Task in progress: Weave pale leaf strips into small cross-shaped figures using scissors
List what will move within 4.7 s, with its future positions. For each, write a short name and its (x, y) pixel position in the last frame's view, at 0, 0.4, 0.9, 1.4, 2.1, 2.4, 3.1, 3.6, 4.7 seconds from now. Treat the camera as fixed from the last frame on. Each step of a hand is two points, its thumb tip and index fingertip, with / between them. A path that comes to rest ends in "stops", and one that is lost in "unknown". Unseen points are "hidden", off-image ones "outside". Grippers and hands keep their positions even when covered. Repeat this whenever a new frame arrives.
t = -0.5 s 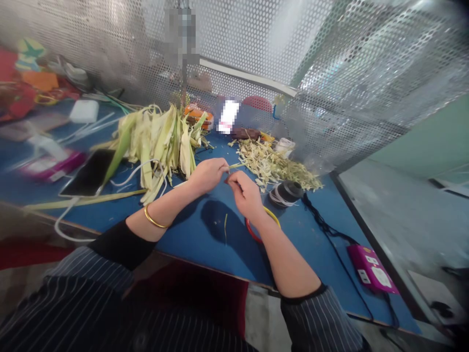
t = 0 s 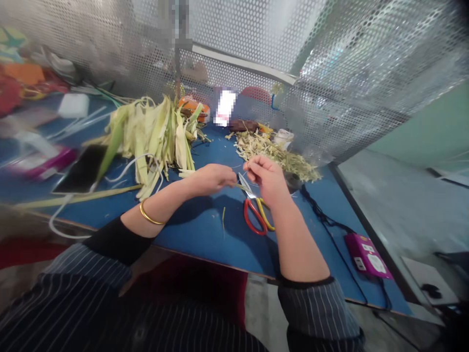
bundle of pale leaf strips: (224, 183) (218, 154) (229, 181) (223, 164) (217, 165) (212, 174) (209, 180) (206, 195) (214, 193)
left hand: (232, 181)/(232, 187) (220, 154)/(222, 160) (230, 180)/(231, 187) (226, 162)/(226, 166) (225, 161)/(227, 168) (221, 168)/(225, 174) (227, 165)/(229, 170) (230, 173)/(229, 179) (230, 169)/(231, 171)
right hand: (247, 165)/(249, 169) (232, 172)/(232, 178) (246, 166)/(248, 171) (236, 167)/(239, 172) (236, 170)/(234, 175) (232, 174)/(228, 180) (232, 173)/(229, 177) (232, 171)/(231, 176) (227, 176)/(226, 177)

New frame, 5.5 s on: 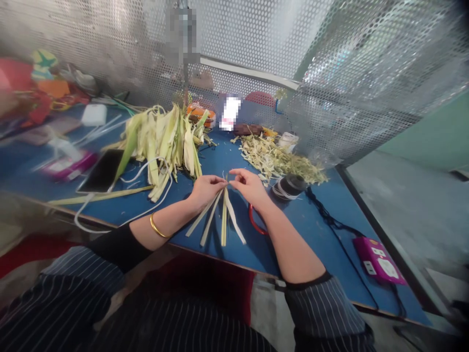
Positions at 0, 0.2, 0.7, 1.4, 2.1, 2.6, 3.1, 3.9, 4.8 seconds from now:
bundle of pale leaf strips: (219, 205) (218, 205) (215, 206) (216, 210) (216, 214) (216, 215) (215, 215) (214, 211) (205, 209)
right hand: (231, 183)/(229, 177) (230, 186)/(228, 188) (228, 186)/(226, 189) (228, 190)/(227, 193) (232, 187)/(233, 191) (228, 182)/(229, 186) (231, 190)/(228, 188) (232, 182)/(231, 178) (231, 187)/(225, 185)

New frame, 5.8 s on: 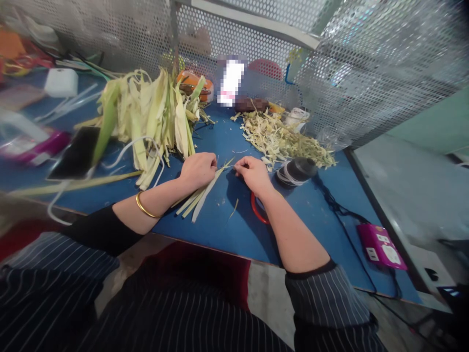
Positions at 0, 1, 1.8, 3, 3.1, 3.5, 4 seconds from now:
left hand: (214, 167)/(214, 169) (223, 168)/(222, 169) (226, 168)/(223, 167) (228, 168)/(228, 167) stops
right hand: (236, 167)/(236, 169) (229, 163)/(232, 169) (227, 164)/(231, 171) (227, 172)/(224, 170) (227, 171)/(225, 171) (232, 167)/(231, 170) (228, 174)/(230, 177)

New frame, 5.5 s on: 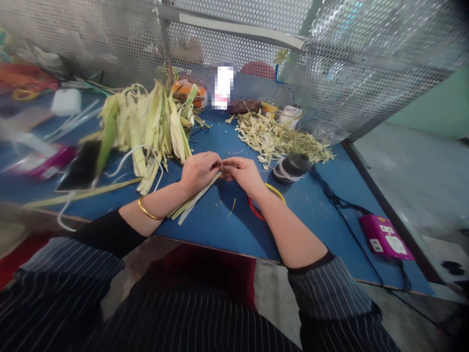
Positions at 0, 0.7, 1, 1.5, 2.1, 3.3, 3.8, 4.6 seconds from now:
bundle of pale leaf strips: (198, 195) (204, 193) (208, 194) (208, 189) (209, 184) (205, 192) (203, 195) (201, 176)
left hand: (217, 166)/(220, 168) (219, 164)/(220, 165) (220, 165)/(220, 165) (222, 164)/(220, 165) (220, 159)/(212, 162) (222, 159)/(215, 160) (224, 158)/(218, 159) (226, 153)/(220, 159)
right hand: (222, 167)/(220, 165) (223, 166)/(223, 166) (223, 167)/(224, 166) (229, 162)/(229, 164) (232, 155)/(234, 157) (226, 159)/(228, 165) (222, 163)/(224, 166) (227, 157)/(226, 162)

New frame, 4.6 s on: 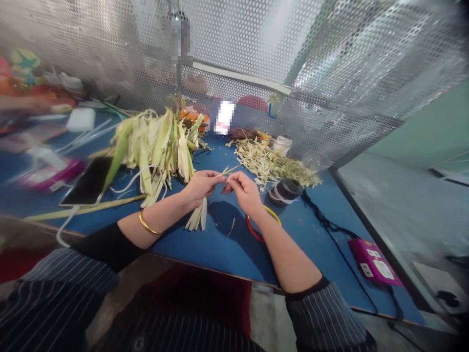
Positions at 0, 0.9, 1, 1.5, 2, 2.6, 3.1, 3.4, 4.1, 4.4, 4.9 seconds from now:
bundle of pale leaf strips: (204, 196) (204, 168) (203, 167) (203, 166) (205, 160) (209, 161) (211, 162) (211, 162) (208, 181) (213, 185) (211, 188)
red and yellow scissors: (259, 219) (252, 204) (251, 203) (254, 191) (247, 193) (247, 197) (247, 196) (247, 197) (235, 200) (239, 207) (239, 207)
left hand: (229, 176)/(223, 181) (222, 159)/(214, 162) (221, 158)/(213, 161) (222, 158)/(214, 162) (221, 158)/(217, 159) (219, 161)/(222, 160) (223, 162)/(221, 165) (222, 162)/(221, 166) (228, 162)/(218, 166) (235, 171)/(228, 174) (220, 159)/(222, 169)
right hand: (230, 180)/(229, 184) (258, 212)/(261, 200) (257, 211)/(262, 193) (251, 201)/(252, 188) (273, 182)/(235, 194) (265, 182)/(233, 194) (262, 184)/(233, 193) (257, 184)/(234, 196) (239, 204)/(241, 198) (236, 184)/(234, 185) (260, 152)/(263, 148)

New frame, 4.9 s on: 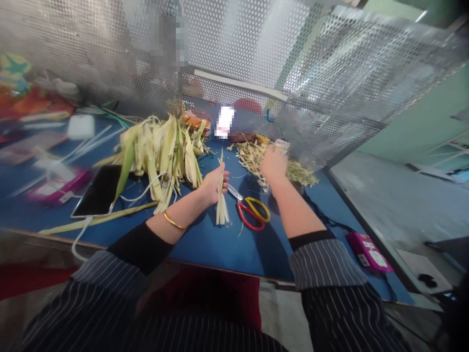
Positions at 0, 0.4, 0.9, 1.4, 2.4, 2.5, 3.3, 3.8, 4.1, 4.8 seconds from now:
bundle of pale leaf strips: (221, 193) (233, 192) (249, 193) (243, 191) (244, 187) (242, 186) (238, 178) (234, 181) (242, 188) (251, 202)
left hand: (229, 164)/(230, 174) (234, 168)/(240, 169) (238, 167)/(239, 168) (241, 188)/(247, 191) (247, 188)/(252, 192) (242, 182)/(248, 185) (245, 175)/(250, 173) (244, 175)/(244, 178) (254, 188)/(255, 192) (261, 200)/(262, 207)
right hand: (264, 156)/(266, 152) (248, 182)/(245, 184) (250, 187)/(250, 189) (272, 173)/(262, 173) (254, 185)/(253, 186) (254, 187)/(252, 188) (263, 179)/(257, 176) (244, 191)/(246, 196) (260, 179)/(252, 189) (255, 185)/(243, 190)

